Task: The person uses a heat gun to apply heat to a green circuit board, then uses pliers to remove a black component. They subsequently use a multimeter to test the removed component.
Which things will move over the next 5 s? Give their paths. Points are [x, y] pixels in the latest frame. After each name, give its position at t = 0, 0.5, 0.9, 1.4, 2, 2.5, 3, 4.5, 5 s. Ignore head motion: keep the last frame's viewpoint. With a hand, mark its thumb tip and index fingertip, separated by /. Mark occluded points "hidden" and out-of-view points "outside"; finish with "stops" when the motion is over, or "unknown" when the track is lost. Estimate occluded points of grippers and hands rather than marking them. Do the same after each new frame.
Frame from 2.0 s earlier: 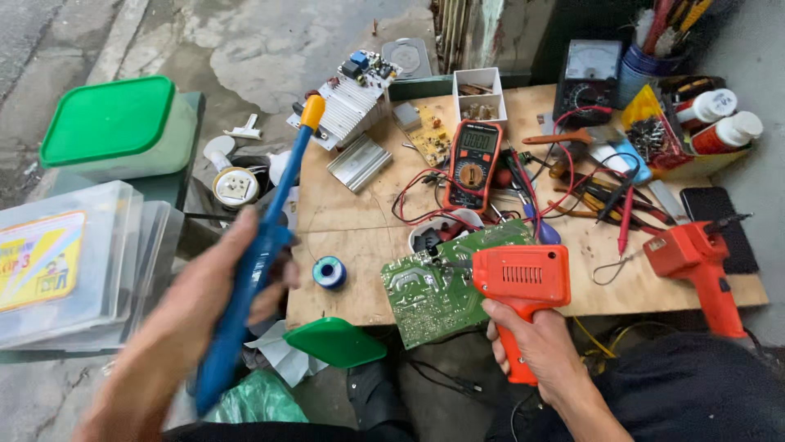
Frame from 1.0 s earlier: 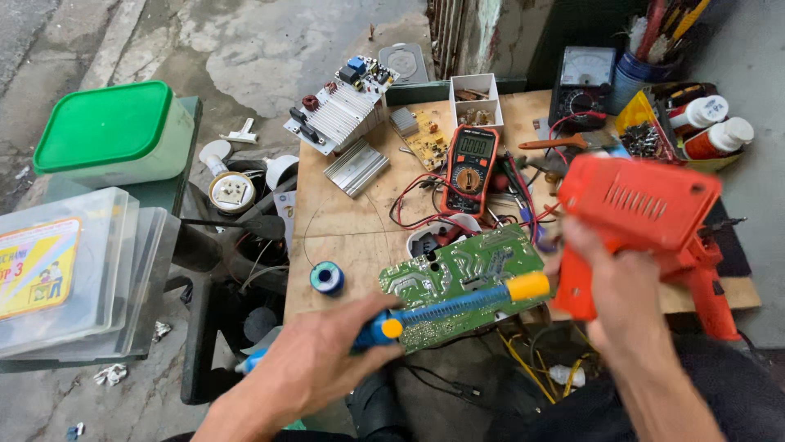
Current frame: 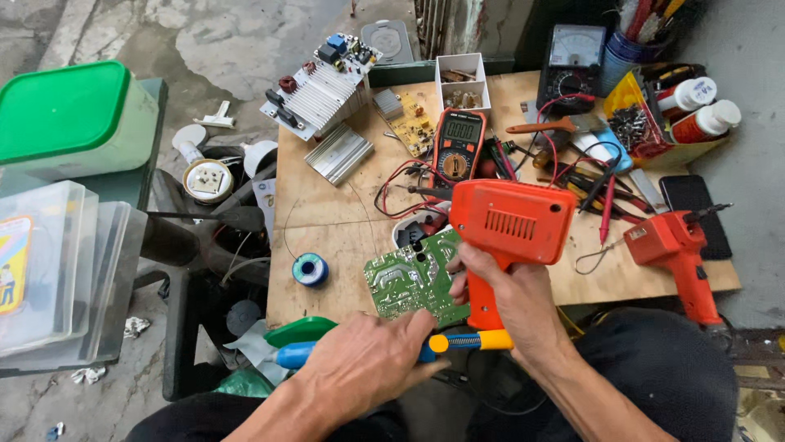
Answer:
blue desoldering pump with yellow cap: [411, 347] [405, 344] [414, 346] [362, 262] [259, 243] [272, 225] [282, 225] [289, 220] [288, 221]
orange soldering gun: [508, 231] [506, 236] [521, 237] [626, 239] [519, 293] [508, 293] [506, 296] [507, 292] [502, 303]
left hand: [448, 370]/[415, 344] [464, 357]/[446, 329] [473, 368]/[443, 342] [334, 270]/[334, 311] [280, 213]/[276, 216] [285, 191]/[287, 202] [269, 198]/[293, 206] [265, 200]/[296, 205] [262, 202]/[297, 205]
right hand: [463, 253]/[460, 253] [460, 257]/[457, 263] [473, 258]/[470, 264] [564, 253]/[566, 243] [486, 315]/[486, 329] [475, 316]/[477, 338] [473, 318]/[478, 338] [475, 314]/[475, 331] [469, 325]/[471, 336]

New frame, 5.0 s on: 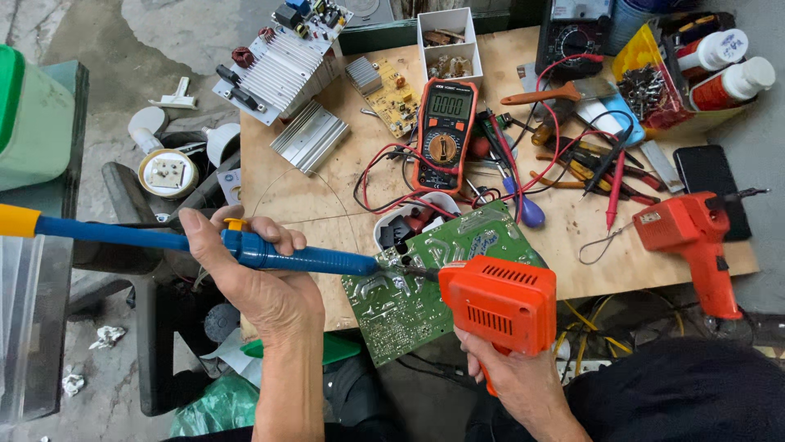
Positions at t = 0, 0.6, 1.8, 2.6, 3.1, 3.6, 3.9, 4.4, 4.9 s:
blue desoldering pump with yellow cap: [228, 246] [229, 244] [240, 231] [242, 225] [252, 218] [262, 214] [266, 213] [275, 205] [288, 189]
left hand: [184, 229]/[241, 220] [183, 231]/[243, 221] [201, 212]/[253, 206] [205, 204]/[258, 200] [222, 197]/[271, 192] [237, 193]/[282, 191] [245, 191]/[290, 190] [268, 178]/[306, 188] [280, 153]/[308, 175]

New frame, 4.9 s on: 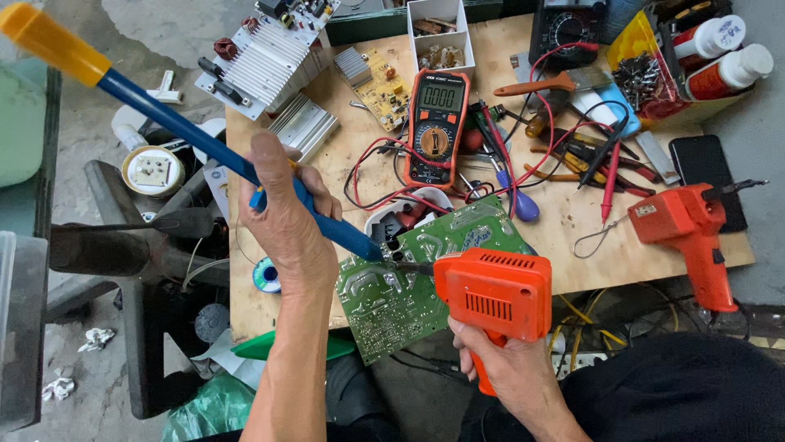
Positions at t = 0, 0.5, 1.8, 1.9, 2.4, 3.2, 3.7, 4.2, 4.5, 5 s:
blue desoldering pump with yellow cap: [272, 185] [268, 180] [216, 282] [229, 287] [196, 321] [310, 207] stops
orange soldering gun: [493, 298] [495, 305] [536, 331] [533, 330] [499, 312] [494, 298] [528, 283] [547, 298] [578, 322] [576, 326]
green circuit board: [424, 280] [424, 280] [424, 280] [424, 280] [424, 280] [424, 280] [429, 282] [442, 296] [450, 300] [455, 299]
left hand: [261, 148]/[293, 170] [271, 142]/[283, 179] [245, 274]/[218, 269] [239, 284]/[205, 279] [150, 320]/[153, 305] [297, 283]/[302, 261] [360, 307]/[370, 287] [412, 302]/[418, 297] [412, 298]/[425, 289] [417, 302]/[427, 281]
right hand: [454, 327]/[460, 348] [453, 328]/[457, 352] [486, 347]/[476, 348] [484, 347]/[474, 350] [455, 330]/[454, 340] [451, 319]/[448, 329] [480, 301]/[473, 282] [499, 319]/[487, 294] [528, 342]/[519, 317] [527, 349]/[514, 326]

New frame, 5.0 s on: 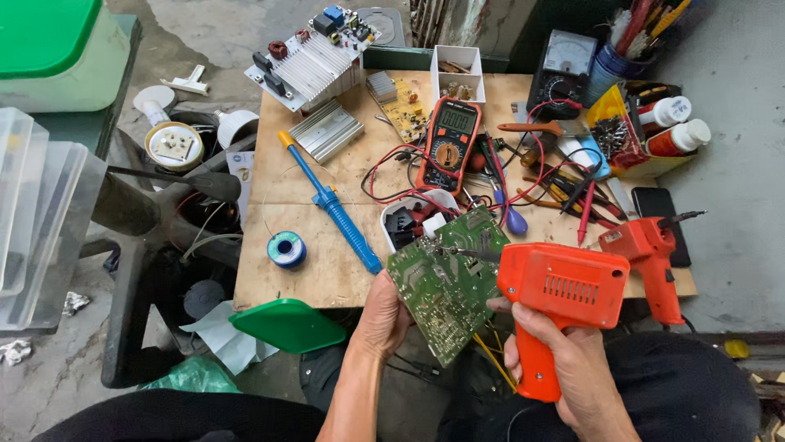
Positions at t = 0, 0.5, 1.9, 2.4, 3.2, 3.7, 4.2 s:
orange soldering gun: [559, 295] [574, 307] [479, 297] [468, 300] [432, 290] [426, 295] [437, 296]
green circuit board: [454, 281] [464, 290] [384, 287] stops
left hand: [426, 272]/[432, 261] [437, 281]/[440, 260] [343, 294]/[355, 274] [329, 294]/[350, 278] [324, 309]/[340, 296] [327, 311]/[342, 301] [340, 309]/[343, 292]
right hand: [519, 312]/[507, 298] [530, 326]/[524, 322] [441, 329]/[437, 350] [425, 327]/[430, 355] [395, 318]/[403, 339] [392, 324]/[396, 335] [403, 327]/[409, 344]

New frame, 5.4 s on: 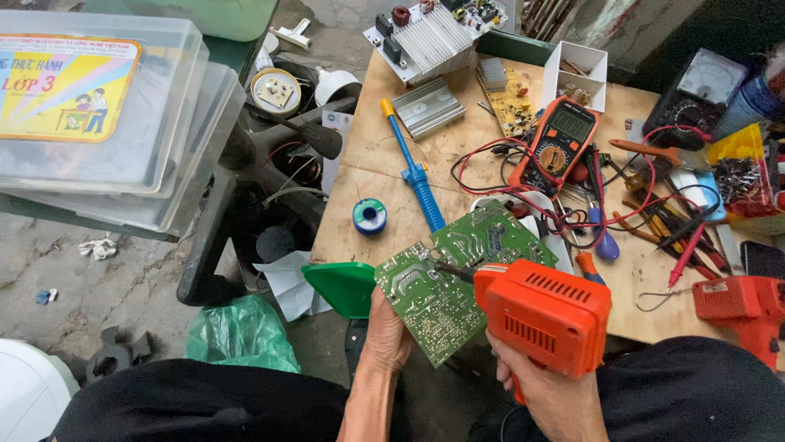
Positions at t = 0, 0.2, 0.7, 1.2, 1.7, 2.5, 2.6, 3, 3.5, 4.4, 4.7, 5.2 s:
orange soldering gun: [541, 319] [540, 322] [537, 319] [538, 314] [540, 314] [558, 324] [562, 327] [569, 331] [574, 334] [578, 340] [581, 351] [577, 363]
left hand: [421, 279]/[425, 270] [422, 281]/[424, 268] [421, 281]/[425, 276] [424, 278]/[429, 267] [423, 281]/[427, 268] [426, 288]/[432, 271] [421, 286]/[432, 270] [432, 288]/[436, 271] [433, 291]/[430, 263] [431, 292]/[430, 274] [432, 294]/[439, 277] [441, 292]/[444, 266]
right hand: [493, 339]/[505, 363] [492, 341]/[503, 368] [491, 337]/[496, 349] [489, 337]/[493, 354] [490, 335]/[495, 351] [506, 342]/[504, 355] [509, 342]/[503, 355] [515, 343]/[500, 342] [521, 348]/[506, 346] [525, 353]/[507, 353] [528, 361]/[511, 363] [526, 377]/[508, 378]

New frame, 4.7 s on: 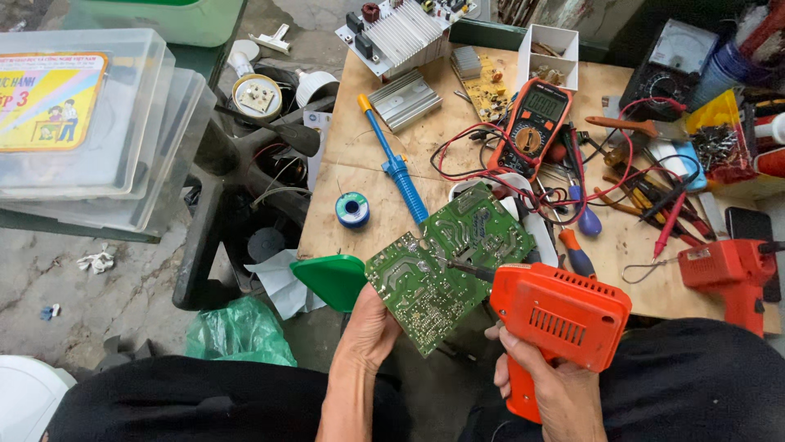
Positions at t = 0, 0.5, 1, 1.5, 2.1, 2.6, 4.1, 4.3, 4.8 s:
orange soldering gun: [557, 320] [555, 333] [551, 331] [547, 339] [550, 335] [544, 347] [556, 338] stops
right hand: [507, 334]/[492, 338] [506, 350]/[491, 353] [501, 349]/[495, 360] [496, 359]/[494, 369] [498, 348]/[498, 376] [490, 363]/[499, 344] [500, 350]/[496, 370] stops

